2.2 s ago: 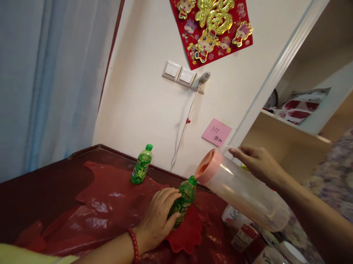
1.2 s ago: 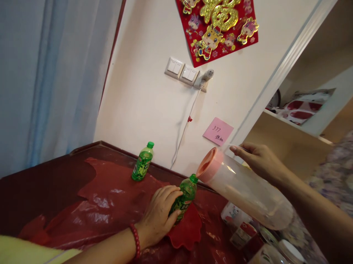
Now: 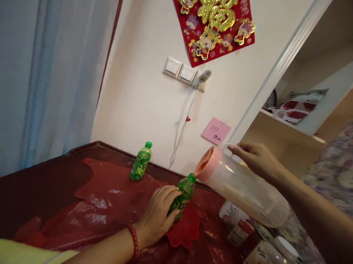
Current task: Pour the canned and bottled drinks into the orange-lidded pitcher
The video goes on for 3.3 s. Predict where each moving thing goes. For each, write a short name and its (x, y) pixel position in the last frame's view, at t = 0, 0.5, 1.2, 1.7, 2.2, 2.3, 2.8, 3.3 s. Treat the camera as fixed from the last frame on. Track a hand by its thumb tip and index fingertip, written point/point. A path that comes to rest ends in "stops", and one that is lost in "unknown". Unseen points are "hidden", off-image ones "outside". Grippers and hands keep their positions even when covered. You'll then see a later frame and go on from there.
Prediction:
clear pitcher with orange lid: (242, 188) (242, 189) (242, 188) (242, 188) (242, 187) (242, 187) (239, 188) (238, 209)

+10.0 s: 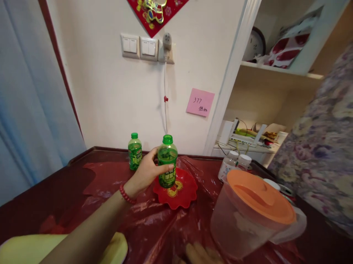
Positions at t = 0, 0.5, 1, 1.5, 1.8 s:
green plastic drink bottle: (167, 163) (172, 173) stops
green bottle cap: hidden (209, 191) (205, 165) stops
left hand: (175, 165)/(169, 149) (179, 181)/(181, 157) (184, 189)/(187, 165) (179, 186)/(186, 168) (179, 186)/(184, 168)

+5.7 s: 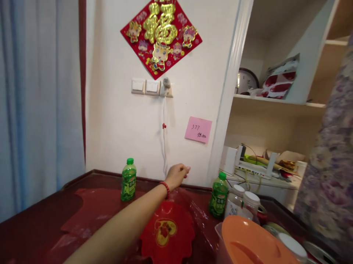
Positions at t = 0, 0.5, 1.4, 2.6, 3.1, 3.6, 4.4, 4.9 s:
clear pitcher with orange lid: (248, 246) (248, 246) (248, 246) (248, 246) (248, 246) (248, 246) (237, 234) (228, 226)
green plastic drink bottle: (129, 181) (129, 181) (142, 193) (148, 198) (149, 199) (165, 206) (166, 207) (165, 210)
green bottle cap: (130, 161) (130, 161) (164, 198) (167, 219) hidden hidden hidden hidden
left hand: (189, 168)/(188, 174) (132, 174)/(121, 162) (132, 201)/(144, 178) (143, 209)/(155, 183) (149, 193)/(153, 179) (170, 205)/(168, 187) (170, 211)/(168, 193) (167, 216)/(168, 191)

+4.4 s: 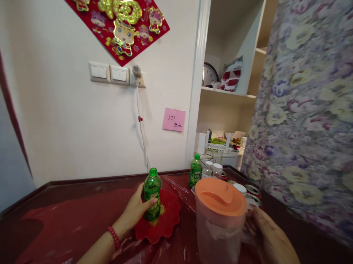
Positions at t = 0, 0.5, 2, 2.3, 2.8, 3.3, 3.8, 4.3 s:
clear pitcher with orange lid: (202, 202) (186, 193) (167, 178) (168, 177) (165, 176) (165, 175) (166, 174) (162, 173)
left hand: (157, 197)/(153, 183) (155, 202)/(153, 181) (153, 208)/(154, 184) stops

